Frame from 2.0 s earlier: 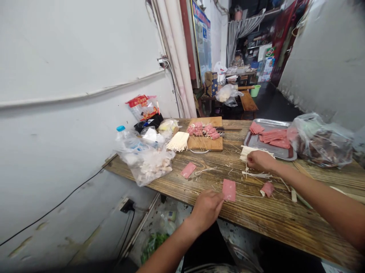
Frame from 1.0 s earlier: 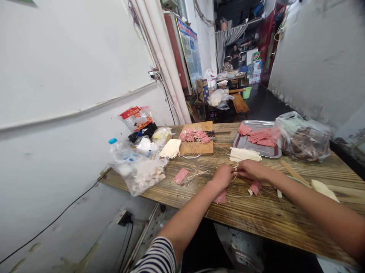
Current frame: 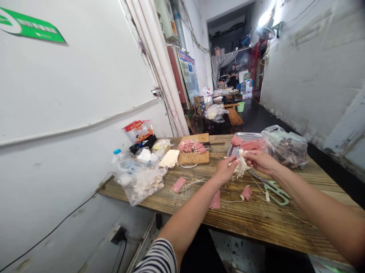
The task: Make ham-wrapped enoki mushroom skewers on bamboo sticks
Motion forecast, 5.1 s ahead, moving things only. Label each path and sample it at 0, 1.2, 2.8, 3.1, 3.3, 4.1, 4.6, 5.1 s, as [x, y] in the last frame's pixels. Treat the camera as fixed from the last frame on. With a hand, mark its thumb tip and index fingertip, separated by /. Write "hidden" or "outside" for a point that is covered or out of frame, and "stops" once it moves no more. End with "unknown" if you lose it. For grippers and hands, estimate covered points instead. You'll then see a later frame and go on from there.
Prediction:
small bunch of enoki mushrooms: [241, 164] [238, 171] [208, 180] [213, 195] [213, 197] [214, 201] [213, 199] hidden
left hand: [237, 161]/[239, 157] [238, 172]/[237, 177] [209, 183]/[210, 182] [214, 196]/[214, 195] [214, 198]/[215, 198] [210, 204]/[215, 205] [213, 209]/[216, 204] [214, 198]/[215, 196]
right hand: [241, 155]/[244, 158] [240, 173]/[241, 174] [205, 180]/[208, 182] [210, 196]/[214, 199] [214, 196]/[214, 201] [217, 207]/[217, 209] [215, 202]/[214, 205] [215, 197]/[212, 194]

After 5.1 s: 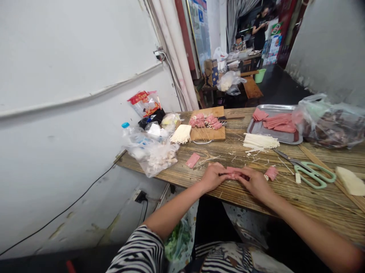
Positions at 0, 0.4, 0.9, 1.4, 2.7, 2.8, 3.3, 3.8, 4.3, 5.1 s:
right hand: [235, 175]/[231, 173] [236, 179]/[230, 177] [235, 180]/[232, 180] [232, 176]/[233, 180] [234, 176]/[232, 178] [232, 175]/[233, 179] [231, 174]/[232, 179] [232, 174]/[232, 176] [231, 173]/[234, 178] [233, 173]/[233, 174]

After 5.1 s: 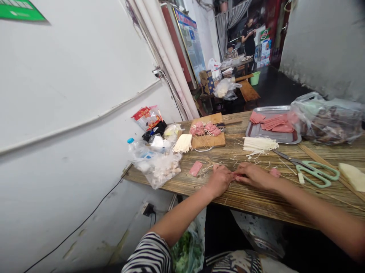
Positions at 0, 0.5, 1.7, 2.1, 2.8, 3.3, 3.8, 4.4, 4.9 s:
bamboo skewer with ham-enoki roll: [274, 173] [274, 173] [274, 173] [274, 173] [274, 173] [260, 188] [255, 187] stops
left hand: [236, 178]/[235, 179] [238, 177]/[236, 178] [239, 174]/[238, 177] [236, 174]/[236, 174] [239, 174]/[242, 173] [241, 173]/[242, 173] stops
right hand: [236, 178]/[236, 179] [235, 177]/[237, 180] [236, 176]/[236, 178] [234, 172]/[235, 176] [300, 189]/[295, 185] [297, 208]/[290, 204] [288, 211]/[282, 208] [287, 212]/[280, 208] [286, 212]/[279, 208]

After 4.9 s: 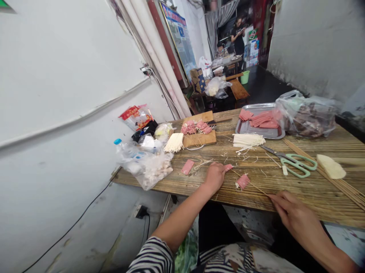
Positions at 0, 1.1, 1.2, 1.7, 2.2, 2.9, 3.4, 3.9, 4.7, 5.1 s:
pink ham slice: [228, 168] [228, 167] [228, 167] [227, 168] [238, 169] [267, 170] stops
pink ham slice: [187, 167] [187, 167] [187, 167] [187, 167] [187, 167] [187, 167] [187, 167] [203, 167] [230, 167] [233, 169]
bamboo skewer with ham-enoki roll: [243, 182] [236, 176] [235, 174] [231, 172] [245, 171] [276, 174] stops
left hand: [231, 168]/[232, 169] [231, 167]/[232, 169] [230, 167]/[232, 169] [229, 168]/[231, 170] [241, 167]/[245, 168] [225, 167]/[226, 163] [189, 173]/[187, 167] [177, 174]/[179, 169] [193, 171]/[194, 165] [193, 171]/[194, 166]
right hand: [272, 203]/[266, 199] [261, 193]/[259, 198] [260, 192]/[257, 196] [251, 185]/[249, 189] [268, 183]/[264, 182] [309, 185]/[304, 180] [195, 176]/[196, 177] [188, 170]/[189, 171] [230, 166]/[234, 171] unknown

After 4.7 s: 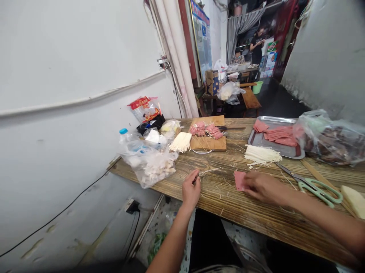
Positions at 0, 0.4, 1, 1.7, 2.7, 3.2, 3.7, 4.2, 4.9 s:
small bunch of enoki mushrooms: hidden hidden [250, 152] [249, 152] [279, 135] [267, 157] [264, 165] [257, 166] [258, 165]
left hand: [198, 177]/[200, 171] [198, 178]/[200, 172] [198, 178]/[200, 172] [246, 164]/[251, 164] [251, 160]/[252, 159] [268, 157]/[265, 169] [270, 166]/[270, 170] [268, 168]/[262, 173] [258, 165]/[257, 161]

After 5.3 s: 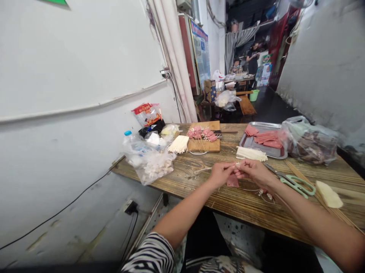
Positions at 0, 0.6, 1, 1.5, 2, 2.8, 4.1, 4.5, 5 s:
pink ham slice: [233, 181] [233, 181] [232, 177] [231, 174] [231, 174] [232, 175] stops
small bunch of enoki mushrooms: [237, 166] [235, 174] [234, 179] [233, 180] [233, 180] hidden hidden hidden hidden
left hand: [236, 168]/[238, 165] [234, 177]/[237, 177] [233, 180]/[234, 183] [232, 188]/[233, 186] [234, 189]/[234, 184] [232, 178]/[234, 176] [233, 180]/[230, 181] [234, 178]/[233, 179] [233, 176]/[235, 173]
right hand: [235, 165]/[239, 170] [234, 177]/[236, 179] [237, 181]/[234, 188] [236, 180]/[235, 175] [232, 182]/[230, 178] [236, 176]/[237, 180] [230, 176]/[235, 180] [233, 178]/[237, 181] [235, 177]/[239, 179]

